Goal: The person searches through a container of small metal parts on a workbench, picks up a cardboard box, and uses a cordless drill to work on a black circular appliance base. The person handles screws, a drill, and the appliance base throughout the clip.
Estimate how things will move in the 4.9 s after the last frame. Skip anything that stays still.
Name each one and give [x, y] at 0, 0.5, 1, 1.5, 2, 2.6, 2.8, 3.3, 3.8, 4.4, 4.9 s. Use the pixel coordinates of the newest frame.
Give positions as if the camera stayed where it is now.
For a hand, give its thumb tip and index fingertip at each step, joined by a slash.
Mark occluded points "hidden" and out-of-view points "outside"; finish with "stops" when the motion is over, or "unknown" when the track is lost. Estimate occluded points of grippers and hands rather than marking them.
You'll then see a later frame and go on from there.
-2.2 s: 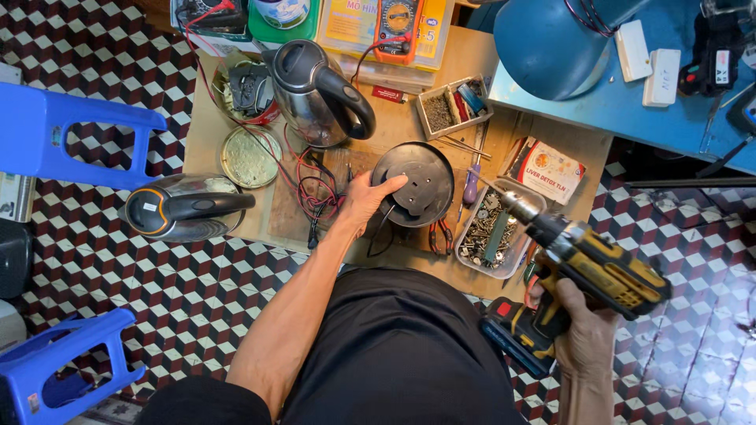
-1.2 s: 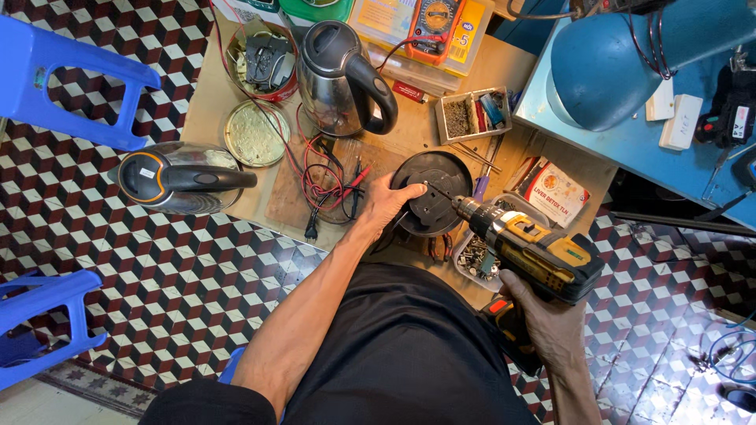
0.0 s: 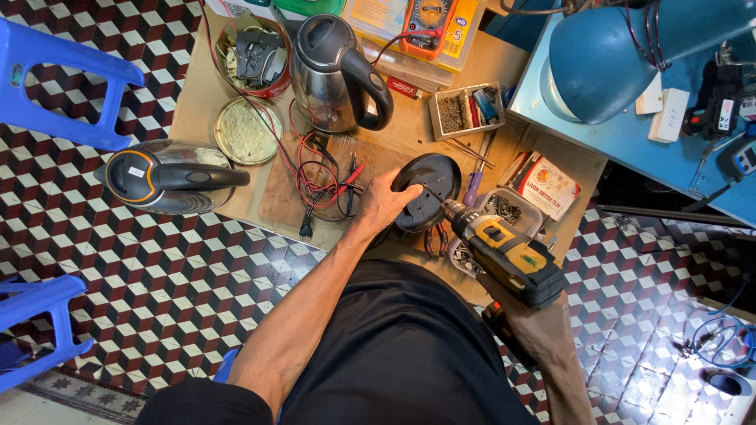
yellow and black cordless drill: [506, 253] [520, 254] [514, 251] [510, 263] [479, 273] [448, 282] [443, 270] [456, 268] [473, 307] [552, 366] [579, 284]
black round kettle base with cord: [425, 192] [429, 195] [424, 195] [422, 201] [412, 215] [400, 211] [399, 200] [397, 192] [395, 185] [420, 182] [420, 182]
left hand: [420, 188]/[417, 178] [421, 190]/[419, 180] [419, 189]/[418, 178] [417, 194]/[416, 185] [415, 203]/[410, 196] [408, 199]/[404, 196] [405, 187]/[400, 185] [390, 177]/[389, 141] [420, 191]/[425, 180] [480, 208]/[485, 202] [477, 203]/[479, 200]
right hand: [488, 286]/[491, 272] [489, 277]/[496, 272] [484, 277]/[489, 272] [487, 285]/[493, 275] [464, 290]/[474, 265] [433, 284]/[443, 269] [426, 268]/[427, 264] [438, 260]/[442, 258] [459, 291]/[457, 283] [563, 349]/[561, 341] [597, 277]/[587, 269]

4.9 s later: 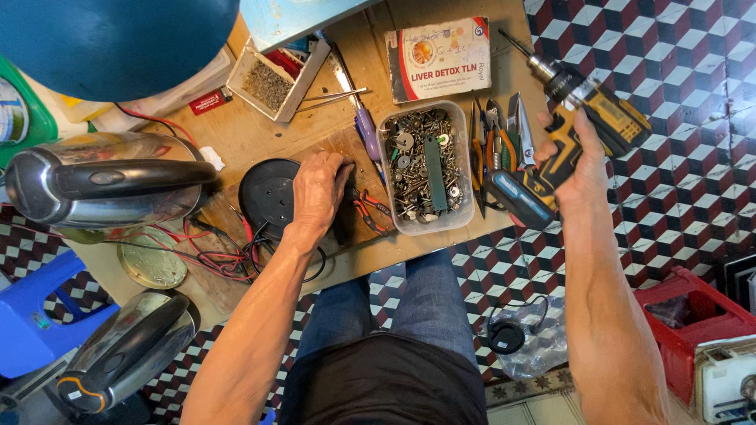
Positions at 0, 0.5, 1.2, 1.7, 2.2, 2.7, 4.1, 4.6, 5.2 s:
yellow and black cordless drill: [585, 124] [538, 105] [524, 102] stops
dark green flat strip: [435, 175] [435, 175] [388, 167] [381, 168] stops
left hand: [348, 170]/[345, 165] [356, 165]/[350, 161] [399, 206]/[400, 181] [397, 213]/[401, 199] [394, 220]/[401, 204] [393, 218]/[399, 206] [393, 217]/[398, 208] stops
right hand: [583, 116]/[569, 110] [502, 138]/[511, 133] [432, 206]/[437, 189] [429, 182]/[435, 165] [422, 174]/[427, 159] [420, 167]/[423, 158] [420, 175]/[426, 173] [423, 162]/[425, 154] [423, 161]/[426, 156]

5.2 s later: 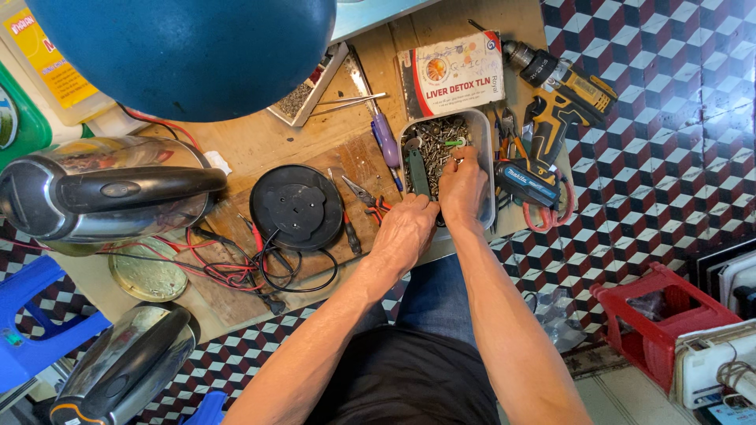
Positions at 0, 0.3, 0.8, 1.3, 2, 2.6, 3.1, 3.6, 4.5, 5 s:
small metal screw: hidden hidden [464, 172] [476, 176] [476, 178] [488, 179] [448, 174] [406, 166] [402, 168] hidden
left hand: [427, 223]/[431, 217] [428, 223]/[431, 218] [429, 222]/[437, 211] [425, 225]/[441, 207] [423, 224]/[440, 207] [449, 211]/[447, 195] [431, 187]/[446, 179] [386, 172]/[407, 171] [386, 174]/[404, 177] [433, 195]/[437, 175]
right hand: [453, 160]/[456, 154] [452, 158]/[457, 157] [460, 172]/[463, 172] [487, 184]/[478, 171] [487, 188]/[481, 171] [498, 188]/[492, 179] [472, 180]/[460, 176] [422, 169]/[413, 162] [413, 184]/[409, 172] [459, 207]/[461, 201]

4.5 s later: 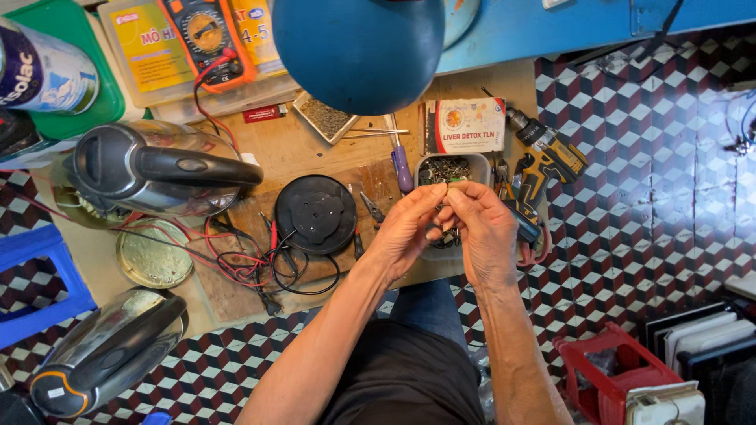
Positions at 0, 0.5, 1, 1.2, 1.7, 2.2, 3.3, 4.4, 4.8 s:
left hand: [434, 190]/[446, 195] [454, 218]/[458, 201] [444, 219]/[455, 182] [443, 220]/[449, 188] [454, 222]/[453, 180] [450, 220]/[451, 191] [450, 225]/[442, 181] [457, 226]/[441, 188] [458, 226]/[437, 184]
right hand: [458, 199]/[452, 190] [474, 230]/[474, 226] [471, 231]/[475, 222] stops

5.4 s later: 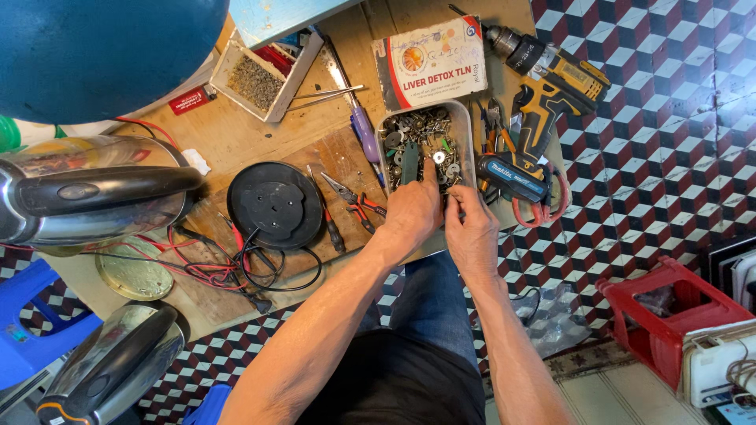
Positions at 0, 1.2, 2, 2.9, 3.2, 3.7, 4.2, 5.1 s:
small metal screw: hidden hidden hidden [421, 187] [428, 208] [404, 232] [397, 230] [414, 208]
left hand: [436, 199]/[422, 158] [431, 217]/[410, 163] [435, 206]/[411, 164] [406, 197]/[422, 181] [414, 213]/[429, 205] [390, 249]/[403, 233] [392, 255]/[398, 229] [415, 231]/[413, 209]
right hand: [451, 198]/[452, 190] [436, 148]/[432, 144] [435, 140]/[435, 145] [441, 192]/[435, 202] [442, 212]/[435, 222] [502, 193]/[496, 181] [468, 122]/[456, 102] [464, 156]/[444, 131]

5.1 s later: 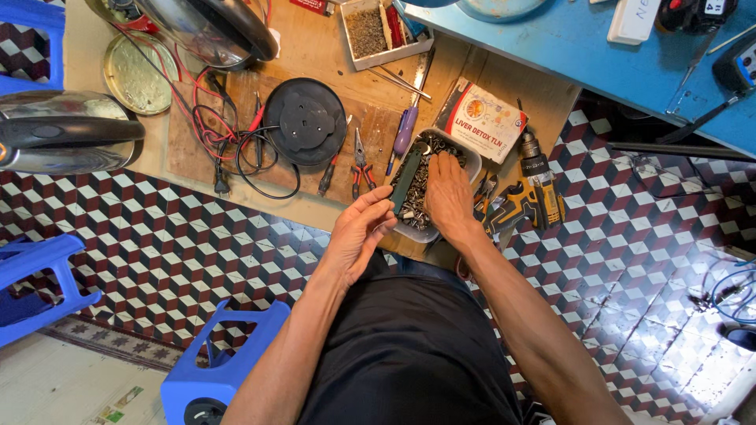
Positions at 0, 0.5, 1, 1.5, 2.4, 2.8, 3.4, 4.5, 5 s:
dark green flat strip: [405, 181] [407, 162] hidden hidden hidden hidden hidden hidden hidden
left hand: [382, 202]/[387, 189] [408, 183]/[406, 164] [415, 186]/[402, 150] [419, 205]/[420, 176] [431, 201]/[436, 168] [420, 199]/[421, 186] [419, 192]/[400, 151] [428, 210]/[415, 174] [429, 208]/[416, 175]
right hand: [435, 187]/[436, 161] [430, 187]/[431, 164] [432, 207]/[431, 189] [435, 172]/[425, 144] [452, 162]/[445, 144] [442, 191]/[433, 174] [439, 176]/[436, 167] [425, 146]/[423, 136] [421, 145]/[424, 138]

